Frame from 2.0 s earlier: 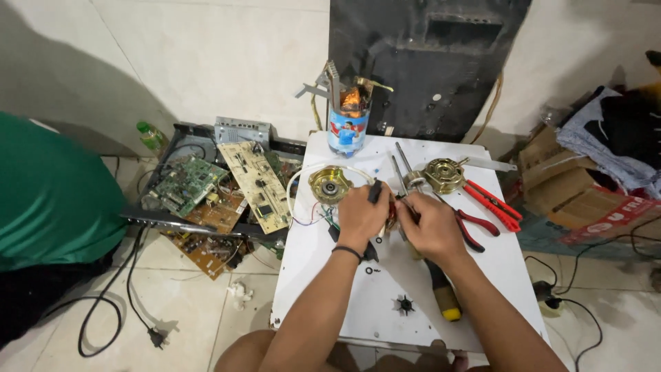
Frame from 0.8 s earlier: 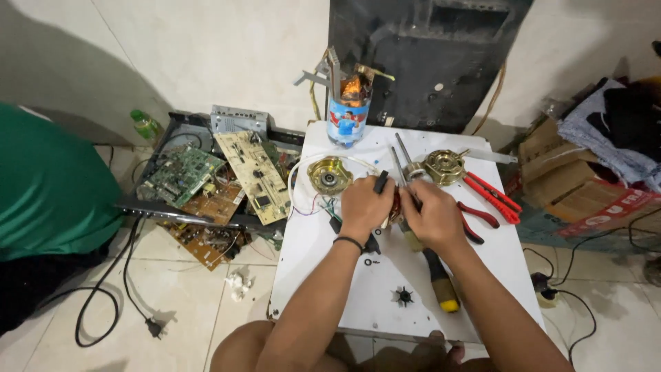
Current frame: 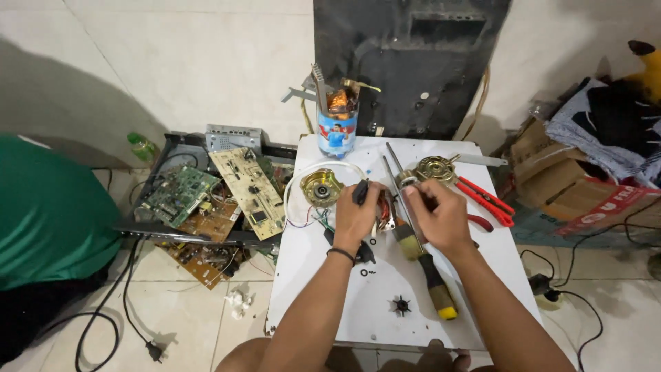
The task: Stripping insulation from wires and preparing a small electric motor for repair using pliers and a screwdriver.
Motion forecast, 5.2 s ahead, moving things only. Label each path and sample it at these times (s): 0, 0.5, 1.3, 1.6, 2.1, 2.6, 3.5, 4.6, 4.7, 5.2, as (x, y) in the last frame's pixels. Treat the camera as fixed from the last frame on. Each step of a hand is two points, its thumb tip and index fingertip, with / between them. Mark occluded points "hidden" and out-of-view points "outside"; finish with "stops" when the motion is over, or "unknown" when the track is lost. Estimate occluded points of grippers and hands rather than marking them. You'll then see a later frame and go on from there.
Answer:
reddish-brown piece of sandpaper: (424, 199) (415, 207) (404, 208) (403, 212) (402, 204) hidden hidden (413, 204) (413, 203) (421, 197)
left hand: (381, 180)/(387, 193) (379, 171)/(380, 201) (374, 184)/(367, 203) (375, 185)/(366, 202) (374, 185)/(369, 203) (379, 190)/(369, 204) (385, 199)/(375, 212) (377, 183)/(390, 197) (375, 182)/(392, 196) (378, 179)/(388, 184)
right hand: (405, 191)/(414, 199) (396, 196)/(401, 206) (391, 203)/(402, 209) (391, 206)/(403, 214) (390, 199)/(403, 209) (392, 188)/(400, 202) (394, 191)/(403, 205) (416, 178)/(421, 192) (415, 179)/(419, 191) (410, 184)/(406, 191)

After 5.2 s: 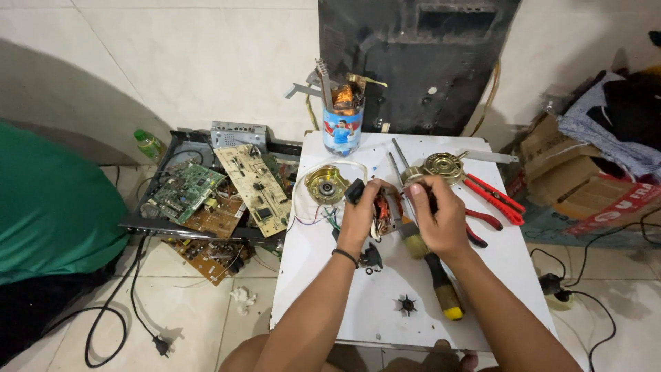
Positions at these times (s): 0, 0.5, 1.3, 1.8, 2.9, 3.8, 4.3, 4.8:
copper-wound motor stator with attached wires: (384, 210) (379, 205) (390, 198) (398, 193) (386, 197) (380, 201) (382, 195) (382, 202)
reddish-brown piece of sandpaper: (427, 197) (415, 201) (414, 207) (420, 199) (422, 184) (426, 190) (416, 183) (411, 191)
left hand: (382, 180)/(393, 185) (374, 160)/(378, 173) (380, 145)/(377, 168) (412, 182)/(394, 174) (365, 173)/(369, 181) (367, 174)/(359, 185) (385, 162)/(375, 169) (368, 173)/(373, 197)
right hand: (416, 184)/(411, 191) (397, 205)/(407, 191) (383, 223)/(396, 176) (387, 218)/(407, 174) (416, 183)/(417, 180) (412, 188)/(417, 176) (412, 186)/(417, 175) (398, 192)/(402, 183)

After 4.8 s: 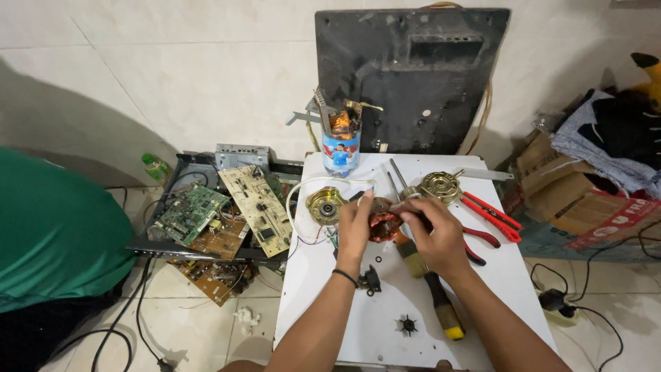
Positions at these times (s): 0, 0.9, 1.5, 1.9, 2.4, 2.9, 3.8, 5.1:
reddish-brown piece of sandpaper: (411, 212) (431, 214) (410, 222) (399, 224) (413, 225) (411, 238) (404, 240) (404, 239)
left hand: (369, 194)/(374, 218) (358, 198)/(371, 219) (363, 189)/(375, 225) (363, 189)/(371, 228) (357, 188)/(369, 226) (366, 191)/(372, 231) (367, 190)/(377, 231) (365, 193)/(382, 225)
right hand: (399, 213)/(403, 204) (434, 194)/(422, 193) (396, 219)/(398, 218) (394, 219)/(396, 217) (399, 218)/(399, 218) (394, 230)/(391, 220) (395, 228)/(392, 222) (389, 227)/(389, 223)

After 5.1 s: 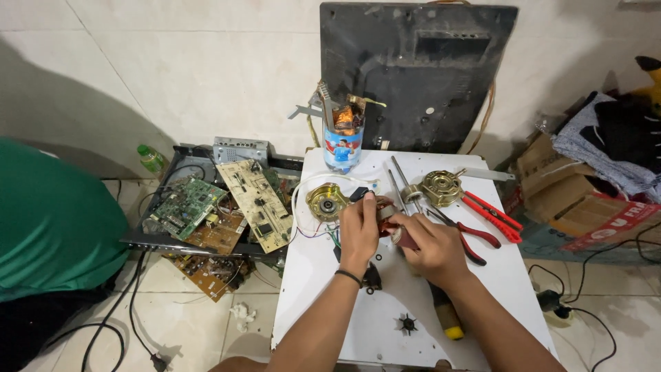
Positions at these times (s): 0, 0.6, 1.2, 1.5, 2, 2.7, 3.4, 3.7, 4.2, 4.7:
reddish-brown piece of sandpaper: (406, 238) (418, 238) (403, 219) (399, 219) (400, 221) (410, 219) (400, 214) (405, 215) (420, 215) (424, 211)
right hand: (391, 225)/(391, 221) (404, 230)/(411, 215) (400, 222)/(397, 210) (399, 223)/(396, 212) (400, 218)/(401, 211) (400, 215)/(402, 212) (399, 214)/(402, 212) (402, 212)/(405, 211) (403, 209)/(413, 209) (413, 204)/(408, 203)

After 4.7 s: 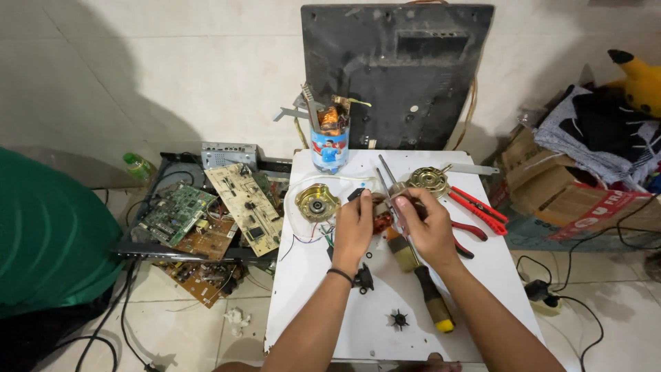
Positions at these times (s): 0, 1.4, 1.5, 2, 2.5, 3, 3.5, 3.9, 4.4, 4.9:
reddish-brown piece of sandpaper: (412, 207) (384, 209) (386, 209) (400, 212) (413, 210) (407, 218) (402, 220) (405, 199) (396, 210) (410, 211)
left hand: (364, 187)/(372, 222) (352, 192)/(375, 213) (357, 194)/(382, 211) (362, 188)/(384, 183) (372, 189)/(378, 210) (380, 203)/(378, 180) (397, 258)/(385, 196) (395, 248)/(384, 205) (400, 244)/(389, 207) (397, 242)/(388, 206)
right hand: (401, 200)/(396, 199) (398, 200)/(400, 203) (397, 202)/(395, 203) (368, 238)/(388, 193) (383, 230)/(398, 185) (387, 243)/(389, 202) (383, 248)/(384, 205) (406, 201)/(399, 186) (391, 216)/(392, 201) (414, 209)/(405, 208)

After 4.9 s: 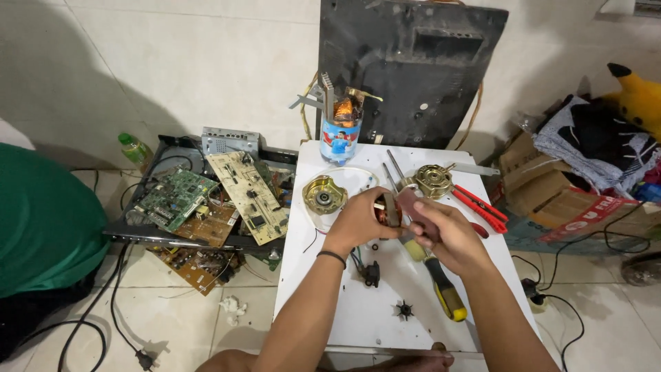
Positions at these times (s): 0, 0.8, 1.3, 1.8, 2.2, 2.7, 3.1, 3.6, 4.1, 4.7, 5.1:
reddish-brown piece of sandpaper: (413, 206) (398, 205) (398, 213) (396, 202) (395, 205) (398, 220) (395, 202) (397, 208) (397, 205) (401, 210) (401, 200)
right hand: (418, 205)/(408, 203) (391, 217)/(387, 200) (403, 245)/(392, 219) (397, 226)/(387, 206) (398, 229)/(388, 208) (407, 252)/(393, 223) (395, 220)/(389, 202) (407, 231)/(396, 219) (400, 223)/(390, 209) (408, 232)/(398, 215) (405, 223)/(400, 204)

